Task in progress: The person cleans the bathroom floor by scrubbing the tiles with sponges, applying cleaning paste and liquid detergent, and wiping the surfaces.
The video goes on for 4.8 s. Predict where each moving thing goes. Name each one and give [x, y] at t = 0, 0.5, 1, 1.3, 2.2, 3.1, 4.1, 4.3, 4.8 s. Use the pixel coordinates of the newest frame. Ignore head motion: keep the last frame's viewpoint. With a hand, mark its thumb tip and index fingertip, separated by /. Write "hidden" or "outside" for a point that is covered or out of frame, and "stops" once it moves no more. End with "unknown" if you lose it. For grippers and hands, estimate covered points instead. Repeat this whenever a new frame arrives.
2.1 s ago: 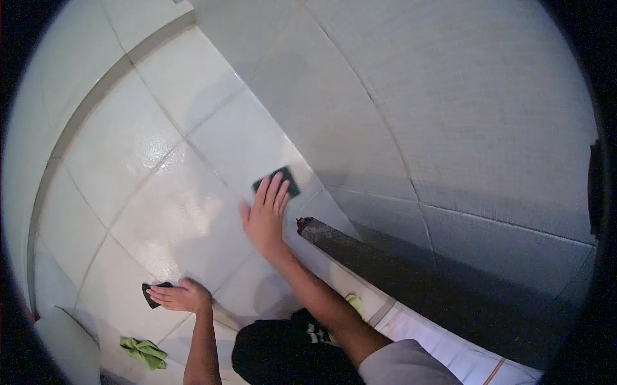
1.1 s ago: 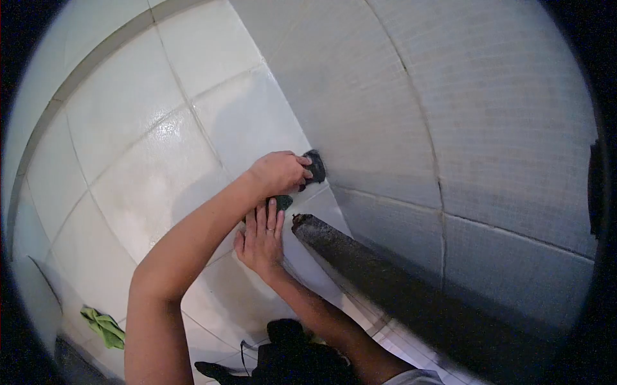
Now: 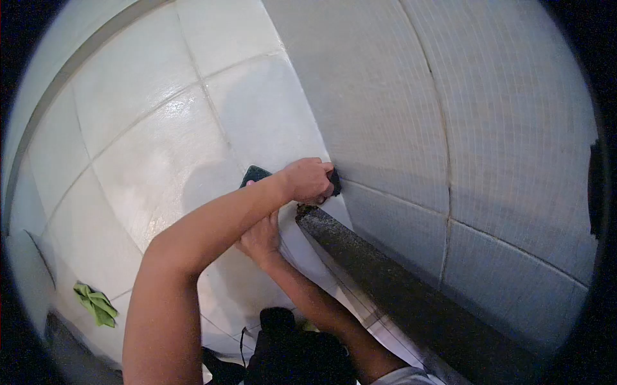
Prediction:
black hourglass-shaped sponge: [332, 182] [329, 174] [299, 148] [302, 184] [125, 231] [126, 232] [119, 307] [119, 308] [145, 316]
dark green rectangular sponge: [256, 177] [255, 174] [258, 191] [251, 175] [263, 213] [274, 99] [227, 235] [258, 228] [167, 274]
left hand: [316, 197]/[321, 193] [311, 193]/[314, 188] [292, 171]/[294, 166] [284, 203]/[289, 200] [140, 245]/[130, 228] [142, 245]/[131, 231] [133, 309]/[121, 303] [136, 310]/[121, 304] [162, 316]/[140, 312]
right hand: [235, 227]/[239, 197] [232, 222]/[240, 194] [235, 220]/[241, 189] [232, 229]/[238, 206] [231, 230]/[253, 203] [244, 102]/[277, 82] [231, 254]/[216, 238] [257, 247]/[245, 226] [179, 292]/[162, 280]

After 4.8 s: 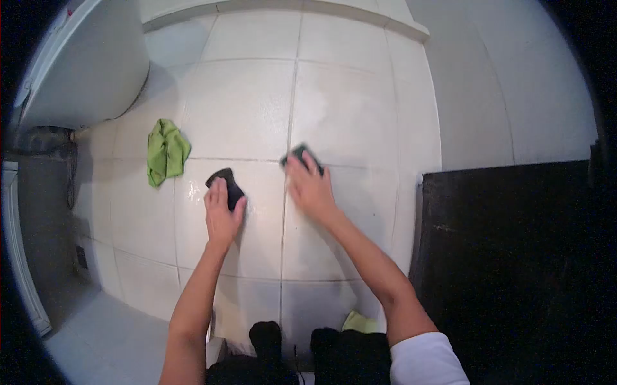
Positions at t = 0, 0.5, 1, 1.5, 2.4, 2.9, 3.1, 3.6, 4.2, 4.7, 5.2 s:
black hourglass-shaped sponge: [225, 188] [343, 129] [313, 102] [247, 86] [190, 92] [278, 99] [245, 87] [181, 143] [233, 164] [216, 131] [231, 107]
dark green rectangular sponge: [302, 163] [388, 176] stops
left hand: [242, 201]/[225, 180] [351, 147]/[343, 119] [322, 116]/[311, 95] [254, 95]/[243, 80] [198, 95]/[191, 90] [290, 111]/[279, 92] [258, 99]/[249, 83] [187, 152]/[178, 139] [238, 178]/[235, 155] [223, 145]/[216, 125] [259, 120]/[232, 101]
right hand: [292, 186]/[290, 165] [372, 188]/[382, 168] stops

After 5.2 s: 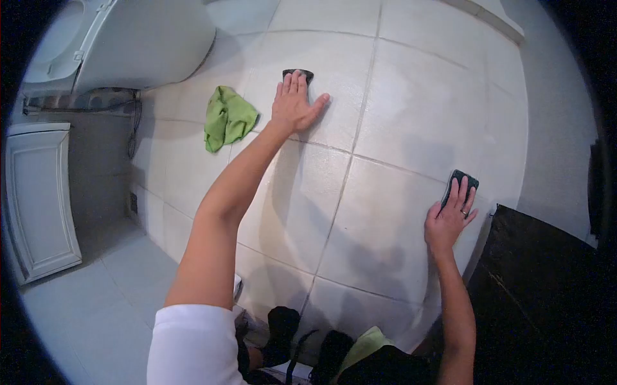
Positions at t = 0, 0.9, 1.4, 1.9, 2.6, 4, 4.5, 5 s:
black hourglass-shaped sponge: [297, 81] [439, 114] [224, 100] [221, 134] [250, 165] [303, 190] [420, 229] [415, 211]
dark green rectangular sponge: [460, 189] [461, 188] [461, 189] [459, 188] [484, 204] [429, 286] [438, 291] [461, 265]
stained green microfiber cloth: [228, 117] [228, 117] [228, 117] [194, 150] [207, 151] stops
left hand: [328, 98]/[300, 74] [455, 149]/[450, 115] [246, 94]/[224, 94] [246, 150]/[226, 128] [269, 185]/[253, 158] [301, 210]/[314, 186] [407, 249]/[431, 230] [410, 234]/[427, 209]
right hand: [441, 205]/[457, 179] [440, 207]/[458, 180] [440, 206]/[458, 178] [441, 205]/[456, 178] [465, 205]/[481, 193] [410, 292]/[428, 277] [422, 292]/[441, 282] [443, 284]/[455, 282]

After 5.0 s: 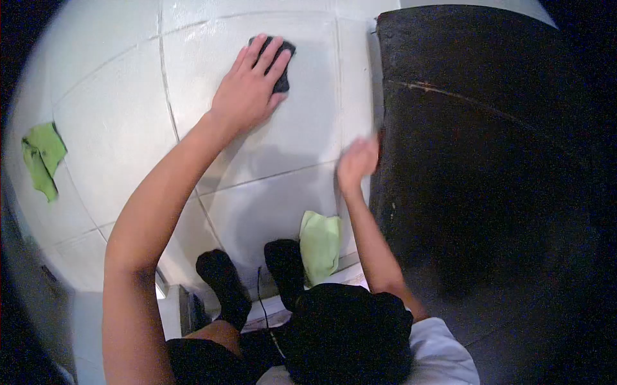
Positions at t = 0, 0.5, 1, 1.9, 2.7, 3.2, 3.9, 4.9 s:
black hourglass-shaped sponge: [272, 63] [269, 56] [229, 66] [339, 64] [97, 191] [139, 175] [287, 153] [145, 150]
dark green rectangular sponge: [369, 109] [380, 68] [359, 91] [360, 167] [339, 160] [287, 163] [368, 125] [335, 126]
left hand: [280, 93]/[287, 53] [275, 88]/[283, 45] [239, 94]/[241, 48] [349, 94]/[352, 60] [117, 208]/[95, 179] [164, 200]/[146, 165] [314, 203]/[310, 158] [184, 176]/[151, 134]
right hand: [358, 141]/[371, 134] [357, 67]/[384, 66] [326, 107]/[361, 82] [333, 182]/[356, 157] [316, 183]/[303, 168] [301, 171]/[285, 155] [355, 143]/[354, 118] [322, 153]/[315, 127]

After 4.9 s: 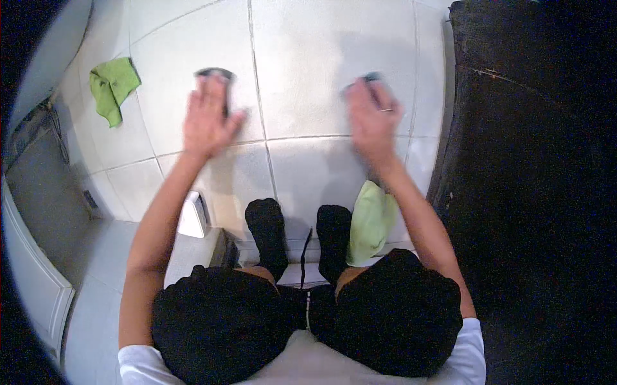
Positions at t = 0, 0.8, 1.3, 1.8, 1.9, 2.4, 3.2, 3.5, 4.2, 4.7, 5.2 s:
black hourglass-shaped sponge: [214, 89] [132, 136] [217, 78] [181, 38] [149, 47] [147, 116] [226, 133] stops
dark green rectangular sponge: [367, 92] [215, 71] outside outside outside outside [128, 155] [157, 132] [112, 129] [109, 134] [142, 37]
stained green microfiber cloth: [113, 87] [113, 87] [113, 87] [113, 87] [113, 87] [113, 87] [113, 87] [113, 87] [143, 58] [141, 67] [181, 68]
left hand: [241, 112]/[221, 77] [146, 133]/[129, 127] [231, 106]/[227, 74] [197, 54]/[189, 29] [166, 53]/[154, 35] [162, 133]/[151, 108] [131, 152]/[115, 155] [160, 132]/[132, 124] [118, 126]/[98, 123] [115, 129]/[96, 128] [161, 40]/[142, 23]
right hand: [354, 113]/[350, 91] [218, 101]/[202, 79] [308, 14]/outside [322, 11]/outside [310, 14]/outside outside [244, 42]/[224, 21] [247, 42]/[224, 20] [249, 45]/[219, 20] stops

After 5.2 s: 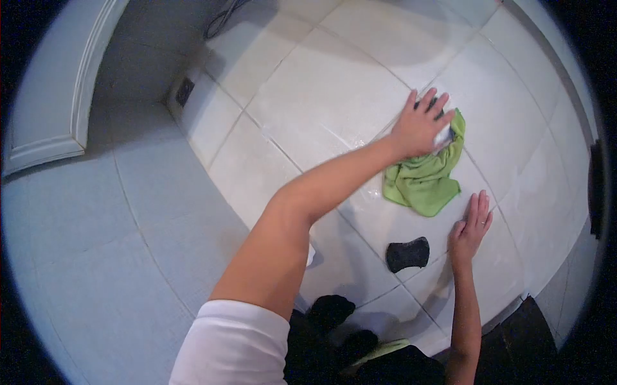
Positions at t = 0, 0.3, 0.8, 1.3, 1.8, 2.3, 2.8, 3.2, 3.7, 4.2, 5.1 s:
dark green rectangular sponge: [434, 116] [298, 65] [367, 85] [311, 114] [232, 153] [260, 123] [280, 141] [254, 118] [265, 189] [272, 222] [293, 261]
small white plastic tub: [309, 254] [309, 254] [309, 254] [309, 254] [309, 254] [309, 254] [309, 254] [309, 254] [309, 254] [309, 254] [339, 271]
left hand: [440, 142]/[447, 109] [308, 68]/[296, 52] [384, 101]/[377, 73] [334, 118]/[313, 89] [242, 147]/[216, 146] [277, 128]/[248, 113] [300, 149]/[271, 122] [270, 124]/[245, 108] [279, 193]/[257, 169] [260, 243]/[282, 236] [281, 273]/[283, 265]
right hand: [466, 223]/[477, 193] [467, 223]/[476, 193] [465, 222]/[477, 192] [464, 221]/[476, 193] [466, 224]/[476, 196] [468, 223]/[476, 195] [454, 237]/[467, 212] [404, 243]/[427, 217] stops

